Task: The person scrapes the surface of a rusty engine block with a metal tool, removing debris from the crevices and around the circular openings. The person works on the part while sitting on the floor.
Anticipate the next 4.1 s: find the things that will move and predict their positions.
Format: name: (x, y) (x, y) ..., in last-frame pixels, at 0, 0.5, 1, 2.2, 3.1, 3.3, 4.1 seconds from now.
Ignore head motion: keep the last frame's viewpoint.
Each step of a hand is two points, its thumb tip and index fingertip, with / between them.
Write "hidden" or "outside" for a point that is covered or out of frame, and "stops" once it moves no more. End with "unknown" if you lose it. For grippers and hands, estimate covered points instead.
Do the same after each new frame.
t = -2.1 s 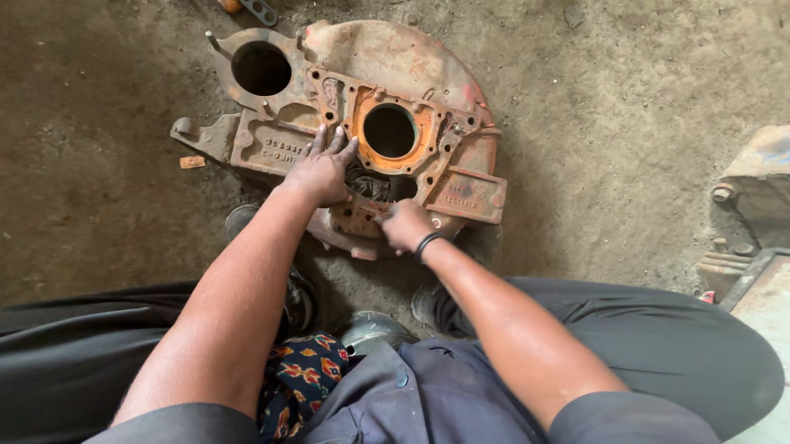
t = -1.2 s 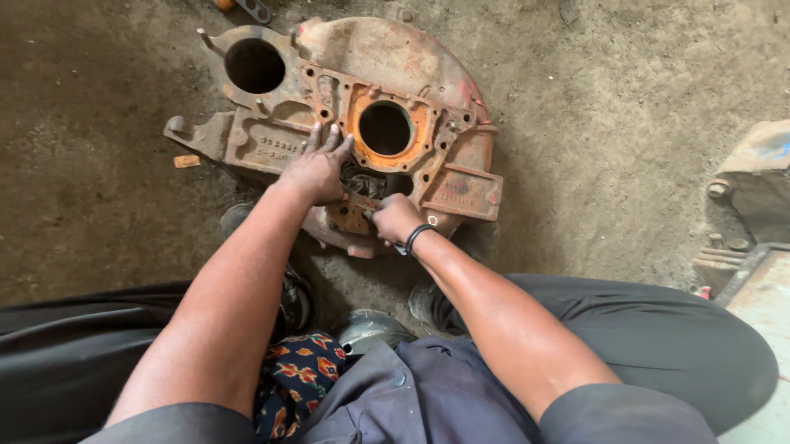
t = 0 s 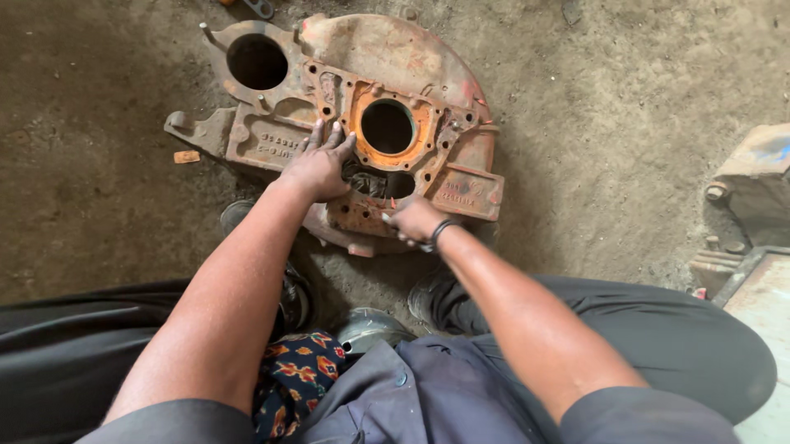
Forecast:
flat metal scraper blade: (417, 242) (400, 241) (393, 245) (399, 234) (405, 205) (410, 204) (415, 181)
left hand: (346, 191)/(354, 134) (346, 185)/(353, 134) (337, 182)/(356, 135) (349, 190)/(359, 145) (358, 190)/(356, 178) (368, 188)/(359, 182) (387, 211)/(375, 206)
right hand: (385, 218)/(395, 230) (373, 214)/(370, 218) (377, 219)/(370, 217) (381, 208)/(378, 217) (394, 184)/(396, 197) (400, 184)/(401, 196) (409, 171)/(407, 177)

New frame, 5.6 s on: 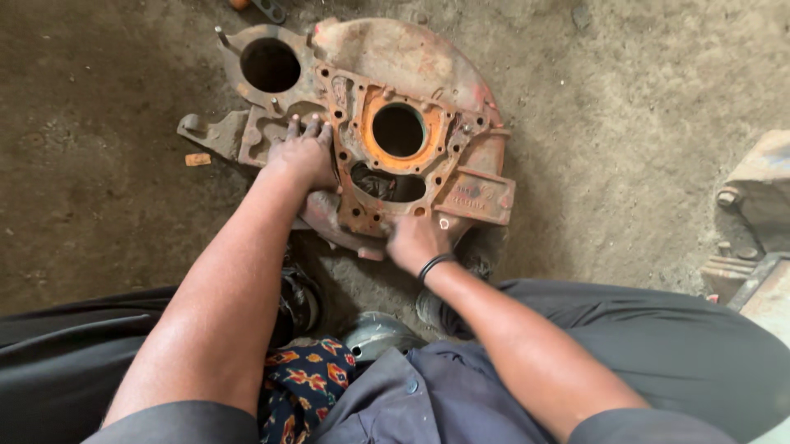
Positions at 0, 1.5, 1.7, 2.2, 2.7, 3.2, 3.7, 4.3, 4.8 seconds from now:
flat metal scraper blade: (393, 227) (395, 219) (373, 225) (398, 221) (385, 226) (407, 222) (383, 222) (397, 220) (397, 226)
right hand: (398, 234)/(395, 232) (396, 224)/(403, 224) (375, 237)/(376, 235) (392, 227)/(407, 229) (386, 227)/(397, 232) (407, 221)/(410, 219) (391, 234)/(392, 232) (398, 226)/(403, 223) (406, 229)/(399, 223)

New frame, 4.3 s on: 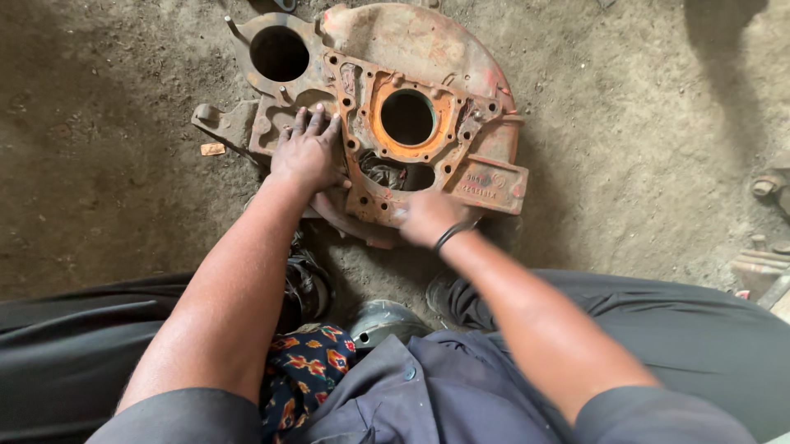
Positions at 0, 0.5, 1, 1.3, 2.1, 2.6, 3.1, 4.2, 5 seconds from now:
flat metal scraper blade: (402, 215) (403, 221) (419, 218) (418, 223) (398, 221) (423, 224) (413, 219) (420, 214) (406, 209)
right hand: (404, 221)/(408, 218) (412, 224)/(404, 218) (425, 222)/(431, 221) (423, 225)/(426, 226) (409, 228)/(411, 226) (421, 223)/(434, 219) (414, 222)/(424, 221) (416, 214)/(428, 217) (417, 209)/(418, 206)

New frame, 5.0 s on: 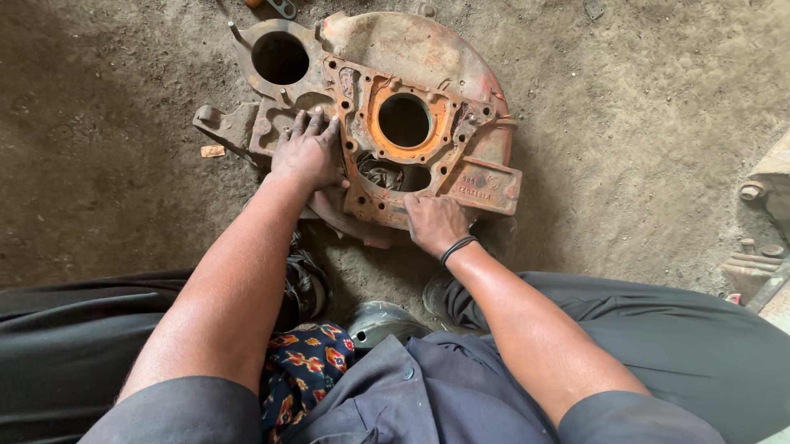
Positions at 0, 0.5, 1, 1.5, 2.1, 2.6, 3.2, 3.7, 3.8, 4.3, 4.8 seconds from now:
flat metal scraper blade: (402, 210) (426, 183) (378, 206) (371, 193) (369, 190) (354, 194) (359, 190) (345, 198) (348, 197) (389, 176) (372, 204)
right hand: (413, 210)/(414, 207) (421, 183)/(441, 186) (388, 210)/(393, 217) (387, 205)/(384, 203) (363, 201)/(368, 198) (376, 207)/(371, 204) (375, 201)/(371, 192) (363, 193)/(364, 194) (365, 192)/(369, 194) (386, 178)/(395, 180) (376, 205)/(387, 208)

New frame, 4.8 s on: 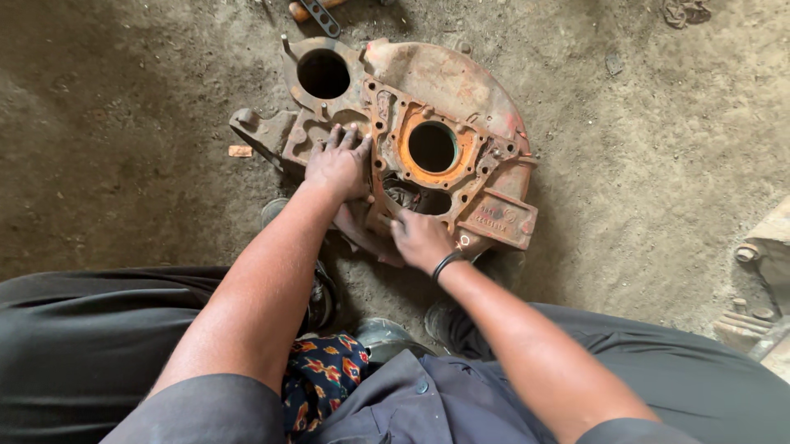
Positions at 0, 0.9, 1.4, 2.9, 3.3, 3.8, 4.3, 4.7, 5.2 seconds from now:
flat metal scraper blade: (389, 221) (384, 240) (388, 231) (376, 200) (373, 205) (374, 190) (376, 186) (378, 199) (376, 184)
left hand: (369, 201)/(368, 133) (368, 202)/(368, 133) (370, 202)/(368, 137) (366, 195)/(360, 194) (358, 204)/(353, 202) (370, 194)/(357, 193) (362, 184)/(358, 186) (365, 191)/(362, 191) (356, 183)/(354, 186)
right hand: (394, 222)/(402, 225) (390, 251)/(391, 247) (394, 242)/(390, 230) (399, 191)/(394, 190) (392, 202)/(389, 199) (393, 187)/(387, 182) (394, 183)/(391, 181) (395, 193)/(392, 185) (394, 181)/(391, 179)

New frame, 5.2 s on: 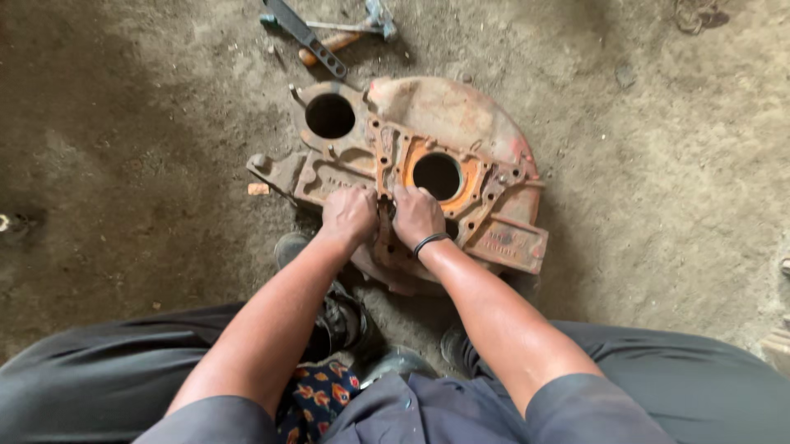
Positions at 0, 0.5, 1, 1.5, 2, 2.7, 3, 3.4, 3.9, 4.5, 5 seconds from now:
flat metal scraper blade: (385, 205) (384, 218) (382, 220) (380, 209) (385, 199) (386, 213) (381, 207) (379, 214) (378, 231) (382, 237) (380, 221)
left hand: (367, 205)/(365, 208) (373, 213)/(368, 217) (367, 220)/(364, 221) (367, 206)/(365, 207) (369, 203)/(367, 204) (372, 209)/(365, 212) (372, 208)/(365, 208) (368, 212)/(363, 213) (364, 228)/(359, 232) (372, 234)/(363, 236) (374, 225)/(362, 224)
right hand: (401, 201)/(399, 200) (400, 212)/(396, 210) (402, 216)/(397, 216) (398, 203)/(395, 200) (400, 194)/(396, 194) (403, 213)/(398, 210) (400, 205)/(394, 202) (397, 211)/(391, 208) (400, 228)/(387, 223) (401, 231)/(396, 231) (397, 214)/(393, 214)

